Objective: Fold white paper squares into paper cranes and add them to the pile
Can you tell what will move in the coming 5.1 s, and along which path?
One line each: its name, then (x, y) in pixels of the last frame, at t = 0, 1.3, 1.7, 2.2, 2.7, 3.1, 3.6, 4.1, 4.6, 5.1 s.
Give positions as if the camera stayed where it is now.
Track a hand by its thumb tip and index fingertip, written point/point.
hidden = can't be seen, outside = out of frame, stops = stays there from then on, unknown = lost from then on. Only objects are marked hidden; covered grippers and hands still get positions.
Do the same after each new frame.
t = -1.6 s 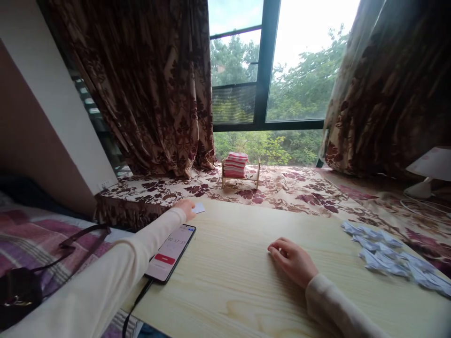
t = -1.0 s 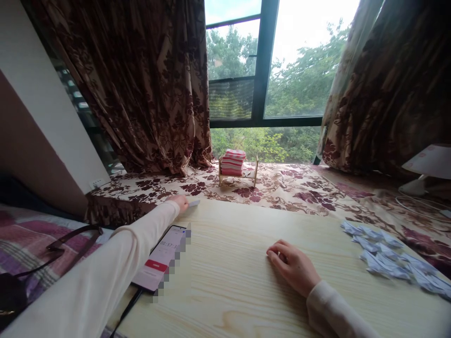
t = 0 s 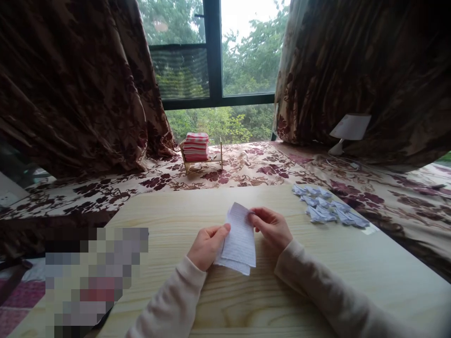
white paper sheet: (240, 235) (239, 227) (238, 234) (232, 228) (242, 241) (239, 239) (238, 238) (243, 238) (237, 231) (247, 239)
thin stack of white paper slips: (235, 263) hidden (140, 211) stops
right hand: (248, 214)/(248, 214) (252, 214)/(253, 216) (250, 217)/(250, 219) (237, 227)/(236, 227) (242, 231)/(239, 233) (248, 232)/(236, 234) (247, 234)/(234, 227) (240, 230)/(239, 231) (241, 223)/(240, 228) (241, 228)/(242, 227)

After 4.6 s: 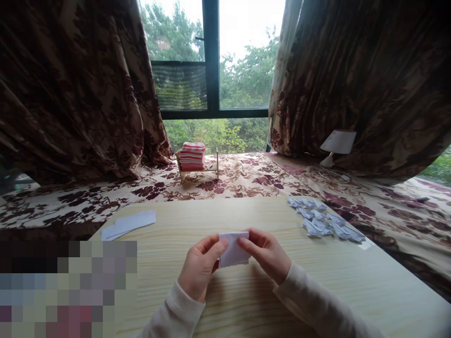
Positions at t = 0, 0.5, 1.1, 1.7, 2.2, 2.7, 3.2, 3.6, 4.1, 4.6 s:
white paper sheet: (233, 249) (244, 258) (234, 236) (244, 246) (245, 248) (247, 252) (249, 255) (250, 256) (249, 261) (239, 246)
left hand: (231, 240)/(232, 239) (240, 253)/(246, 260) (232, 241)/(233, 236) (232, 249)/(239, 245) (234, 251)/(241, 254) (234, 252)/(240, 259) (235, 254)/(242, 258) (237, 254)/(236, 254) (239, 256)/(244, 264) (235, 251)/(229, 271)
right hand: (237, 240)/(237, 245) (238, 246)/(238, 243) (244, 234)/(246, 230) (244, 234)/(242, 239) (245, 236)/(246, 237) (244, 239)/(242, 237) (243, 238)/(242, 241) (245, 233)/(246, 239) (245, 239)/(245, 245) (246, 231)/(242, 240)

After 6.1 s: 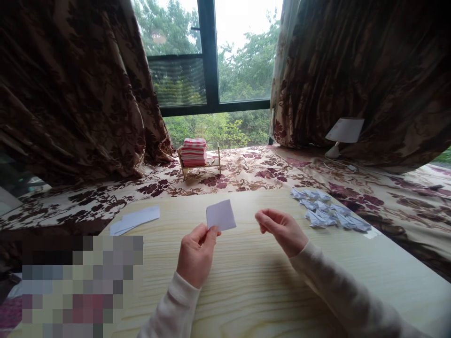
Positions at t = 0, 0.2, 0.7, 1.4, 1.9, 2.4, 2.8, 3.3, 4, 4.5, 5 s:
white paper sheet: (221, 216) (233, 221) (232, 225) (243, 241) (236, 236) (252, 306) (255, 332) (268, 334) stops
left hand: (218, 227)/(218, 241) (230, 233)/(230, 245) (234, 225)/(236, 220) (242, 241)/(245, 245) (227, 239)/(227, 248) outside/(237, 330) outside outside outside outside outside
right hand: (253, 214)/(253, 223) (242, 223)/(245, 232) (243, 228)/(247, 237) (244, 234)/(242, 228) (237, 241)/(241, 251) (265, 319)/(279, 336) outside outside outside outside outside

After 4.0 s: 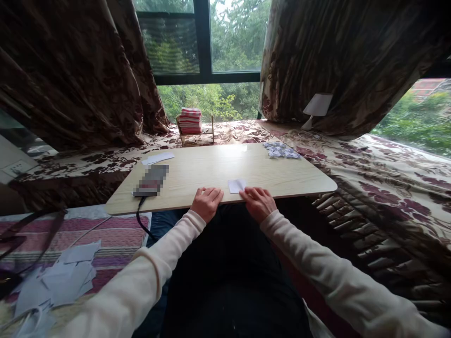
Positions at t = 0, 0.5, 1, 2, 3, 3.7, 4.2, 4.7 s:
white paper sheet: (237, 186) (237, 186) (237, 186) (237, 186) (237, 186) (236, 177) (238, 189) (237, 185)
left hand: (219, 199)/(225, 194) (229, 200)/(233, 193) (230, 197)/(234, 193) (230, 196)/(235, 192) (229, 191)/(235, 189) (228, 186)/(228, 174) (228, 187)/(235, 187) (229, 183)/(234, 186)
right hand: (245, 201)/(237, 193) (242, 198)/(236, 192) (247, 197)/(241, 192) (243, 197)/(237, 193) (245, 180)/(241, 172) (240, 175)/(240, 175) (251, 194)/(244, 191) (250, 189)/(243, 188)

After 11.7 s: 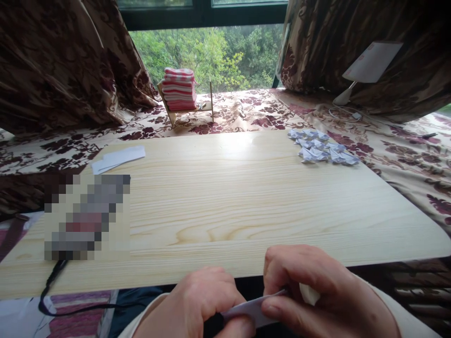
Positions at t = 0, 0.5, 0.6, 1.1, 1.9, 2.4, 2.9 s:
white paper sheet: (252, 310) (267, 295) (273, 300) (260, 279) (249, 239) (251, 239) hidden
right hand: (262, 298)/(277, 313) (263, 306)/(270, 319) (260, 309)/(273, 328) (295, 271)/(288, 247) (280, 254)/(261, 236) (262, 266)/(250, 252) unknown

